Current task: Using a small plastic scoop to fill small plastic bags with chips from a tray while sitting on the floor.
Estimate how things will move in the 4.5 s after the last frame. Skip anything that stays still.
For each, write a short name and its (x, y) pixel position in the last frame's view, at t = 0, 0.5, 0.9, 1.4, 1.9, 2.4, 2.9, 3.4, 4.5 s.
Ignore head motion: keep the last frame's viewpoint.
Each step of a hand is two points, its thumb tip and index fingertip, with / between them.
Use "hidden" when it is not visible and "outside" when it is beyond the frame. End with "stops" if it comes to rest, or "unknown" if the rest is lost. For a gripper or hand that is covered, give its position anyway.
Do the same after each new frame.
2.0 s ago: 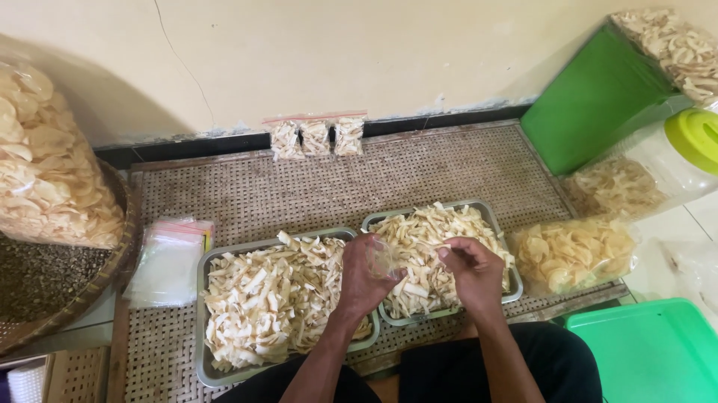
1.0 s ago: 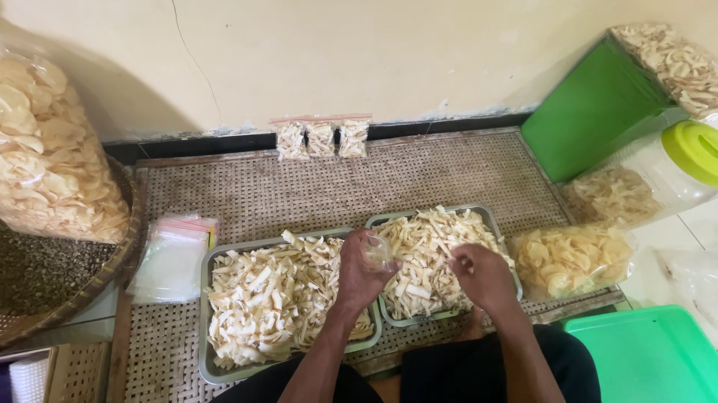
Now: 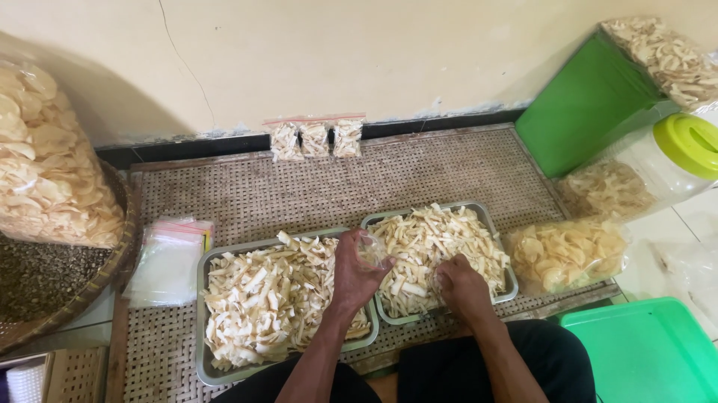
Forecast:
small clear zip bag: (370, 251) (381, 257) (384, 262) (375, 253) (369, 249) (374, 251) (380, 257) (384, 264) (393, 238)
left hand: (395, 260)/(370, 236) (403, 273)/(378, 245) (406, 275)/(385, 247) (404, 267)/(376, 242) (395, 260)/(369, 242) (399, 263)/(371, 240) (401, 266)/(376, 241) (401, 267)/(383, 250) (397, 260)/(358, 205)
right hand: (439, 275)/(440, 275) (458, 254)/(456, 253) (397, 260)/(393, 254) (422, 240)/(422, 232) (432, 257)/(439, 234) (430, 254)/(433, 246) (440, 247)/(444, 240) (399, 260)/(392, 262) (422, 226)/(413, 228)

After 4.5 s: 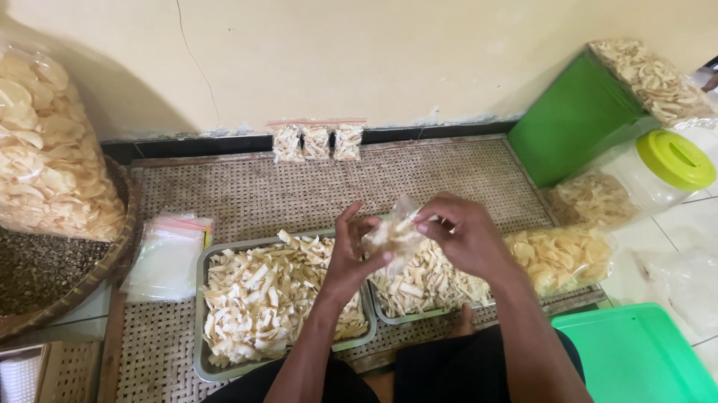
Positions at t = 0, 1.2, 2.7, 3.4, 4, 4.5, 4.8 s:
left hand: (397, 257)/(359, 203) (376, 239)/(370, 236) (393, 265)/(380, 228) (402, 269)/(391, 241) (408, 269)/(400, 239) (411, 270)/(407, 239) (408, 278)/(406, 246)
right hand: (422, 225)/(414, 226) (423, 232)/(417, 221) (422, 281)/(419, 277) (460, 223)/(441, 225) (422, 235)/(412, 246) (422, 247)/(402, 226) (423, 232)/(406, 226)

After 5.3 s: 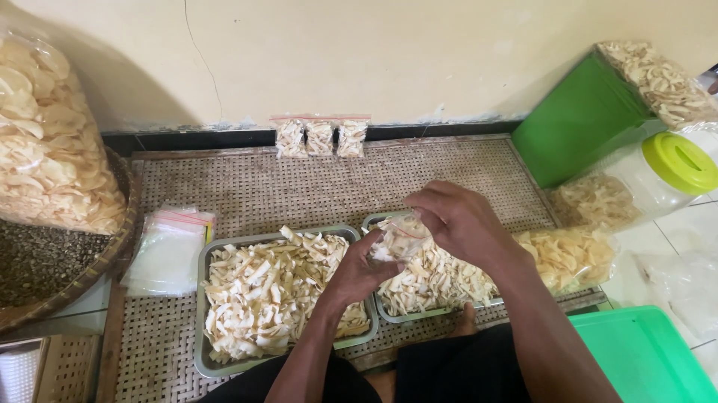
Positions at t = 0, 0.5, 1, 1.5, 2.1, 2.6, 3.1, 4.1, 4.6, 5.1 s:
small clear zip bag: (401, 240) (396, 236) (380, 230) (379, 229) (380, 232) (377, 231) (379, 231) (401, 251) stops
long pale chip strip: hidden hidden hidden hidden hidden hidden (438, 255) (425, 245) (432, 241) (434, 246)
left hand: (402, 266)/(393, 240) (401, 261)/(395, 239) (383, 253)/(374, 230) (382, 251)/(373, 225) (381, 256)/(372, 231) (379, 250)/(370, 226) (382, 258)/(373, 232) (406, 275)/(402, 250) (406, 275)/(403, 250) (398, 267)/(396, 243)
right hand: (419, 212)/(406, 210) (413, 244)/(417, 249) (420, 242)/(418, 237) (407, 257)/(407, 253) (417, 249)/(413, 244) (387, 257)/(393, 242) (427, 244)/(427, 243) (438, 245)/(434, 239) (454, 241)/(450, 235) (457, 247)/(453, 237)

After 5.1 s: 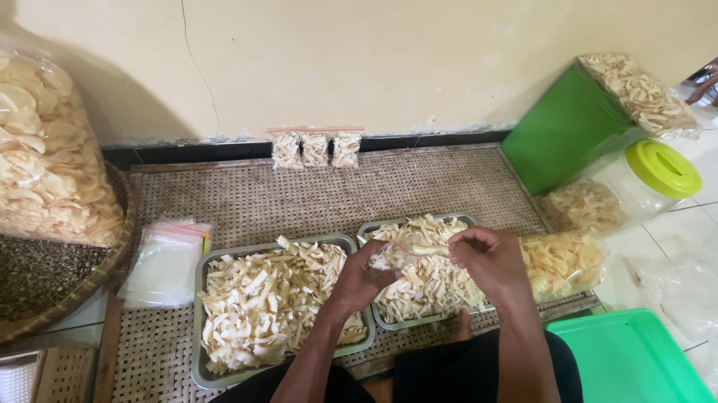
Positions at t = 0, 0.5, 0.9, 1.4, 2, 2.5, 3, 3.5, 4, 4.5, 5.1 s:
small clear zip bag: (396, 256) (402, 261) (403, 254) (402, 254) (401, 263) (394, 250) (390, 248) (394, 252) (371, 240) (370, 240) (381, 246)
left hand: (396, 271)/(393, 248) (405, 284)/(405, 258) (416, 284)/(396, 244) (411, 280)/(390, 240) (412, 289)/(410, 256) (410, 277)/(400, 248) (401, 270)/(394, 246) (416, 283)/(394, 247) (382, 261)/(376, 234) (380, 261)/(371, 233) (389, 272)/(379, 241)
right hand: (453, 250)/(449, 241) (435, 251)/(431, 245) (428, 244)/(423, 241) (429, 261)/(418, 245) (422, 266)/(407, 258) (416, 246)/(413, 252) (422, 245)/(412, 247) (422, 245)/(417, 251) (407, 283)/(406, 277) (395, 284)/(396, 280) (442, 265)/(441, 254)

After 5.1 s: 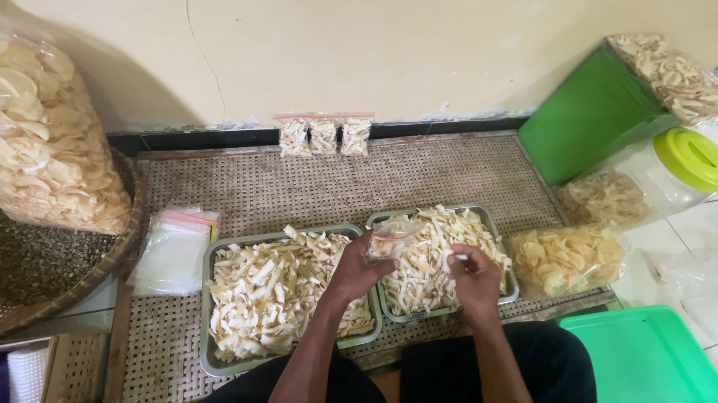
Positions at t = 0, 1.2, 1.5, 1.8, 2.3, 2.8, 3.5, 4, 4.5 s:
small clear zip bag: (390, 238) (407, 261) (407, 261) (404, 262) (404, 255) (403, 255) (385, 234) (388, 233) (392, 235)
left hand: (398, 265)/(388, 233) (410, 288)/(414, 261) (412, 288)/(418, 261) (412, 286)/(418, 256) (413, 282)/(416, 253) (415, 277)/(416, 253) (391, 253)/(379, 222) (393, 253)/(369, 222) (396, 259)/(381, 226)
right hand: (453, 259)/(452, 247) (427, 254)/(421, 254) (428, 254)/(416, 255) (426, 253)/(415, 254) (426, 262)/(427, 270) (421, 257)/(423, 264) (403, 297)/(413, 298) (410, 290)/(414, 296) (449, 265)/(449, 265)

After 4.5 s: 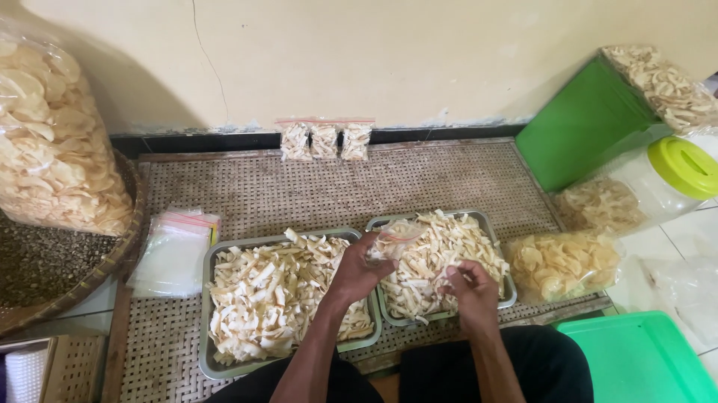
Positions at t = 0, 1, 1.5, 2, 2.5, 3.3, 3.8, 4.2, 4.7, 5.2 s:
small clear zip bag: (394, 240) (409, 261) (407, 257) (408, 257) (408, 249) (406, 248) (406, 250) (414, 253) (415, 261) (403, 254)
left hand: (397, 263)/(382, 230) (413, 288)/(416, 258) (414, 285)/(416, 255) (415, 287)/(413, 252) (401, 277)/(401, 242) (410, 276)/(405, 240) (421, 279)/(403, 235) (420, 286)/(415, 248) (398, 250)/(405, 240) (388, 238)/(392, 234)
right hand: (449, 270)/(449, 269) (432, 251)/(425, 244) (434, 247)/(425, 247) (434, 266)/(421, 264) (442, 251)/(432, 249) (433, 252)/(424, 250) (426, 264)/(409, 242) (434, 262)/(424, 248) (434, 254)/(430, 245) (422, 248)/(422, 247)

